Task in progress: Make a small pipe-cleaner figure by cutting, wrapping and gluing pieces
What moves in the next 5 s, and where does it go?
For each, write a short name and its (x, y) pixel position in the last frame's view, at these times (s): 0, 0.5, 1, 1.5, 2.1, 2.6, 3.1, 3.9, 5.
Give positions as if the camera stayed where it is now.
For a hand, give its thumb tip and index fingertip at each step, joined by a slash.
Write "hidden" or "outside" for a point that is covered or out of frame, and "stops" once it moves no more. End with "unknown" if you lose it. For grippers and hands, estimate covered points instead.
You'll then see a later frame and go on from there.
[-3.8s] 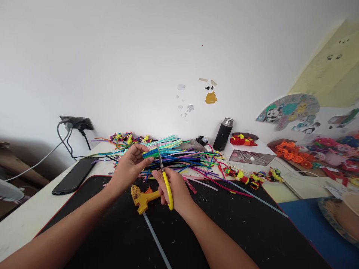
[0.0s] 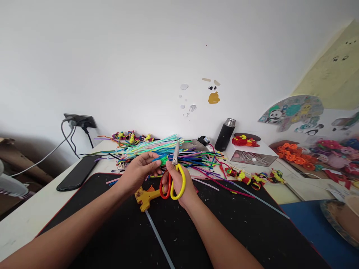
yellow and red handled scissors: (175, 168) (176, 167) (175, 169) (173, 169) (170, 169) (165, 173) (163, 175) stops
small bundle of multicolored pipe-cleaner pieces: (161, 160) (159, 160) (160, 161) (153, 155) (148, 152) (146, 152) (147, 153) (150, 155) (151, 157)
left hand: (165, 161)/(159, 158) (161, 157)/(158, 157) (165, 167)/(162, 162) (161, 159)/(158, 157) (154, 154)/(152, 149) (151, 153)/(148, 148) (151, 154)/(150, 149) (150, 156)/(152, 155) (152, 158)/(154, 156)
right hand: (166, 159)/(164, 172) (171, 156)/(165, 167) (165, 160)/(163, 169) (165, 160)/(162, 170) (166, 161)/(155, 165) (156, 168)/(152, 176) (152, 170)/(150, 179) (151, 171)/(153, 183) (151, 172)/(153, 185)

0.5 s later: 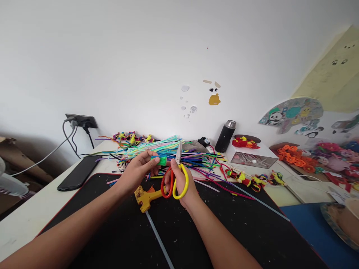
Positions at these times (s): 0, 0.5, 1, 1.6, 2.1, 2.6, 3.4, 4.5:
yellow and red handled scissors: (177, 168) (176, 169) (174, 170) (171, 170) (165, 174) (164, 175) stops
small bundle of multicolored pipe-cleaner pieces: (160, 161) (161, 162) (155, 156) (149, 153) (147, 152) (148, 153) (151, 156) (152, 157)
left hand: (162, 158)/(159, 158) (166, 168)/(163, 163) (162, 160)/(159, 158) (155, 155)/(153, 150) (152, 154)/(150, 149) (152, 154)/(151, 150) (151, 157)/(153, 155) (153, 159)/(155, 157)
right hand: (172, 157)/(165, 168) (166, 161)/(164, 170) (166, 161)/(163, 171) (168, 162)/(156, 166) (157, 168)/(153, 176) (153, 171)/(151, 180) (152, 172)/(154, 184) (152, 173)/(154, 186)

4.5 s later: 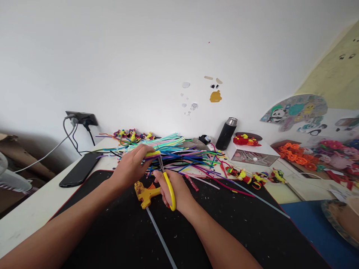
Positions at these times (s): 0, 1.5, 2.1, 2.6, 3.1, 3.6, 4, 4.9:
small bundle of multicolored pipe-cleaner pieces: (152, 155) (148, 150) (149, 151) (150, 152) (150, 149) (148, 149) (150, 150) (152, 152)
left hand: (153, 156)/(155, 154) (149, 143)/(147, 152) (152, 144)/(147, 154) (152, 144)/(147, 155) (152, 147)/(151, 146) (154, 150)/(149, 146) (158, 153)/(153, 149) (161, 154)/(154, 150)
right hand: (153, 170)/(154, 183) (154, 170)/(152, 175) (151, 172)/(151, 177) (149, 173)/(152, 178) (159, 164)/(156, 174) (157, 166)/(155, 172) (152, 170)/(154, 178) (152, 169)/(156, 179)

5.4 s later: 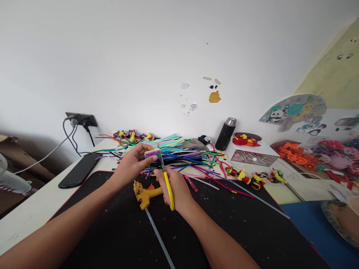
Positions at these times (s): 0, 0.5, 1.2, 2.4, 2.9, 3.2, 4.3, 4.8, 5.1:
yellow and red handled scissors: (167, 172) (169, 170) (174, 168) (176, 166) (170, 169) (165, 173) stops
small bundle of multicolored pipe-cleaner pieces: (152, 153) (151, 152) (157, 159) (157, 157) (150, 150) (149, 150) (151, 152) stops
left hand: (161, 156)/(154, 152) (153, 147)/(152, 153) (158, 152)/(157, 163) (162, 160)/(160, 155) (158, 154)/(152, 148) (155, 154)/(151, 148) (154, 155)/(153, 149) stops

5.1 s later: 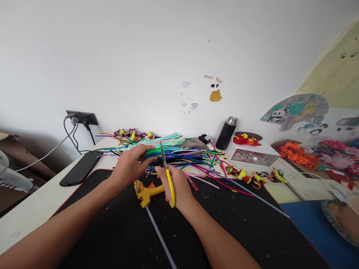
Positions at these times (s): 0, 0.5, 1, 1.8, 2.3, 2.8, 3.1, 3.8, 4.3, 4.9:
yellow and red handled scissors: (167, 172) (173, 167) (170, 168) (163, 174) (162, 174) (163, 174) (163, 173) (164, 173) (168, 169) (173, 167)
small bundle of multicolored pipe-cleaner pieces: (154, 152) (151, 149) (149, 147) (149, 149) (149, 150) (149, 150) (149, 150) (149, 150) (147, 146) (153, 152)
left hand: (156, 155)/(155, 149) (157, 152)/(154, 147) (156, 151)/(152, 145) (150, 152)/(151, 146) (149, 151)/(150, 146) (149, 151)/(150, 146) (150, 151)/(150, 147) (152, 152)/(149, 148) (155, 149)/(150, 145) (157, 152)/(155, 162)
right hand: (154, 166)/(159, 178) (168, 156)/(158, 166) (160, 161)/(156, 167) (151, 171)/(150, 175) (151, 170)/(150, 175) (151, 169)/(153, 180) (150, 169)/(156, 181) (152, 168)/(157, 182) (161, 161)/(155, 171) (163, 158)/(161, 164)

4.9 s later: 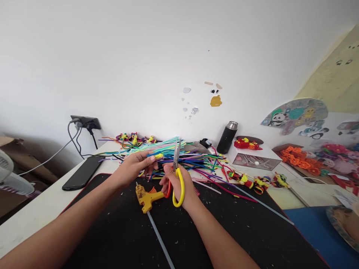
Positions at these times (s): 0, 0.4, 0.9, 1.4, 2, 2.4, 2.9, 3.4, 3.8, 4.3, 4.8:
yellow and red handled scissors: (175, 172) (179, 171) (179, 171) (178, 171) (177, 172) (178, 170) (167, 176) stops
small bundle of multicolored pipe-cleaner pieces: (155, 157) (162, 165) (160, 168) (161, 171) (162, 169) (155, 158) (152, 155) (152, 155) (152, 155) (153, 155) (154, 157)
left hand: (159, 157)/(156, 166) (166, 167)/(162, 173) (161, 162)/(163, 176) (162, 171)/(162, 178) (166, 176)/(163, 178) (163, 164)/(156, 162) (157, 159)/(153, 154) (156, 159)/(153, 154) (157, 160)/(154, 155) (157, 160)/(154, 156) (159, 161)/(154, 159)
right hand: (165, 163)/(163, 168) (167, 162)/(166, 166) (166, 164)/(167, 166) (165, 164)/(165, 165) (162, 166)/(164, 167) (168, 162)/(165, 167) (155, 171)/(155, 177) (152, 176)/(155, 181) (153, 174)/(157, 182) (153, 173)/(159, 185) (152, 176)/(160, 187)

